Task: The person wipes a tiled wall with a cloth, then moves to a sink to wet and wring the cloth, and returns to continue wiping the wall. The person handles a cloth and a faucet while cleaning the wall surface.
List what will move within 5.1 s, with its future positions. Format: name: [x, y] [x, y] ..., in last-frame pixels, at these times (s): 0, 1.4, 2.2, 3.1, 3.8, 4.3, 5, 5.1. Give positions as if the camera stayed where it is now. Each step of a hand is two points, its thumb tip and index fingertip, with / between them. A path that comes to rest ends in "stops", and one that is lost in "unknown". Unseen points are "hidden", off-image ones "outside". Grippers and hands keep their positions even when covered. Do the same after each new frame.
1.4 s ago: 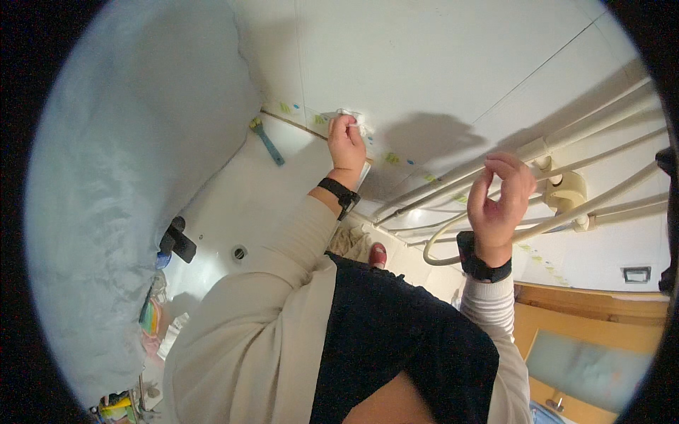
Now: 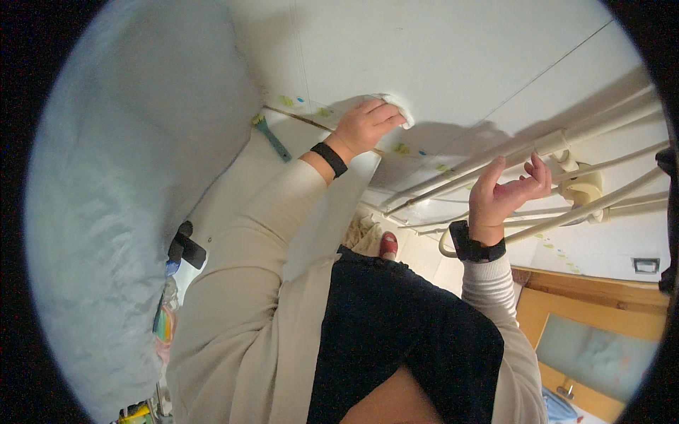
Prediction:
white cloth: [399, 108] [380, 133] [382, 133] [389, 131] [374, 119] [390, 93] [375, 146] [355, 144]
left hand: [392, 126]/[402, 119] [371, 129]/[374, 133] [377, 130]/[373, 135] [382, 128]/[379, 132] [369, 119]/[368, 124] [387, 99]/[387, 104] [272, 149]/[269, 106] [273, 147]/[276, 104]
right hand: [503, 163]/[532, 155] [389, 162]/[388, 166] [381, 132]/[376, 148] [385, 132]/[379, 145] [370, 129]/[375, 131] [393, 109]/[400, 112] [392, 123]/[373, 139] [382, 123]/[366, 148]

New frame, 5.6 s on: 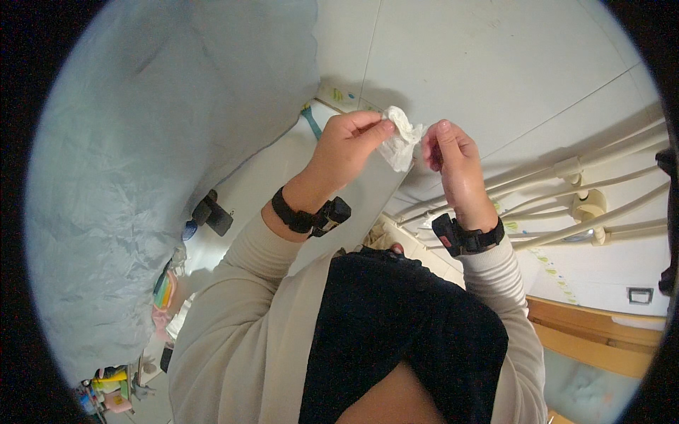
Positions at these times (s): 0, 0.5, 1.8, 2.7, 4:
white cloth: [400, 138] [402, 141] hidden [251, 219] [259, 225]
black faucet lever: [205, 210] [205, 210] [210, 203] [198, 194] [198, 194]
left hand: [390, 126]/[395, 129] [376, 123]/[386, 130] [209, 214]/[208, 204] [244, 224]/[242, 220] [248, 217]/[242, 219]
right hand: [431, 123]/[417, 140] [429, 133]/[422, 140] [254, 219]/[259, 214] [250, 225]/[250, 214] [252, 211]/[254, 205]

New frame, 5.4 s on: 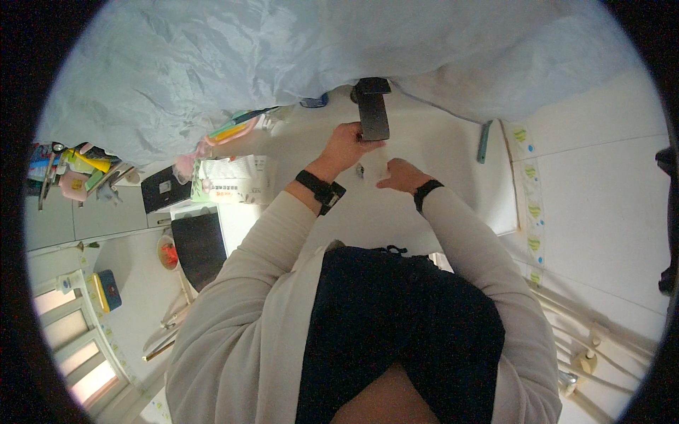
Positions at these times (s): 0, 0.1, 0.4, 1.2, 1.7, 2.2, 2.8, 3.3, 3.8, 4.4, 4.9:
white cloth: [372, 166] [372, 162] [372, 153] [367, 153] [365, 153] [376, 156] [375, 151] [380, 149] [367, 160] [374, 154] [368, 152]
left hand: [381, 146]/[373, 140] [383, 150]/[375, 143] [374, 140]/[370, 134] [341, 121]/[336, 121] [373, 163]/[373, 139] [361, 177]/[355, 168] [362, 164]/[356, 159] [364, 153]/[360, 154] [367, 139]/[367, 135] [374, 155]/[372, 147] [363, 138]/[363, 132]
right hand: [379, 182]/[383, 170] [370, 172]/[371, 161] [368, 173]/[374, 168] [390, 157]/[397, 156] [367, 148]/[369, 147] [391, 122]/[389, 131] [387, 131]/[387, 131] [394, 122]/[394, 127] [368, 137]/[365, 146] [377, 154]/[377, 145] [366, 147]/[363, 149]

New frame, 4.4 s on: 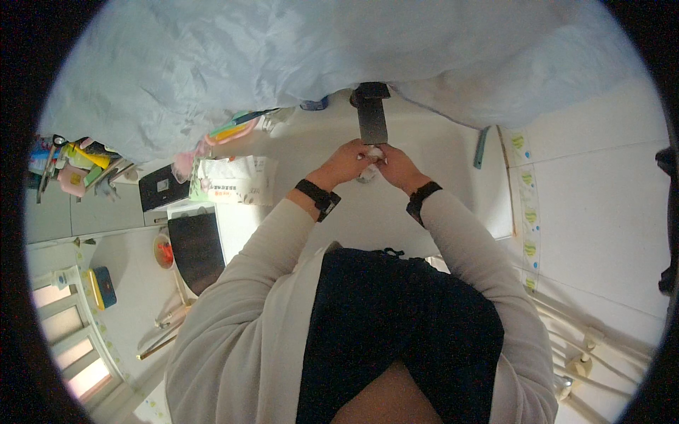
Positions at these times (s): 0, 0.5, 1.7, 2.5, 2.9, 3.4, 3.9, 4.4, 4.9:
white cloth: [372, 158] [366, 155] [370, 162] hidden hidden [438, 157] [508, 213] [518, 202] [515, 206]
black faucet lever: [373, 90] [373, 90] [373, 90] [376, 89] [372, 105] stops
left hand: [372, 158]/[371, 151] [362, 142]/[362, 136] [350, 144]/[354, 139] [357, 121]/[374, 92] [353, 134]/[369, 110] [440, 165]/[442, 145] [506, 210]/[511, 201] [531, 194]/[527, 198] [516, 207]/[524, 192]
right hand: [375, 158]/[375, 149] [364, 150]/[362, 153] [369, 139]/[363, 139] [369, 141]/[366, 148] [383, 147]/[385, 153] [439, 163]/[442, 153] [525, 213]/[520, 211] [524, 215]/[523, 206] [532, 209]/[528, 210]

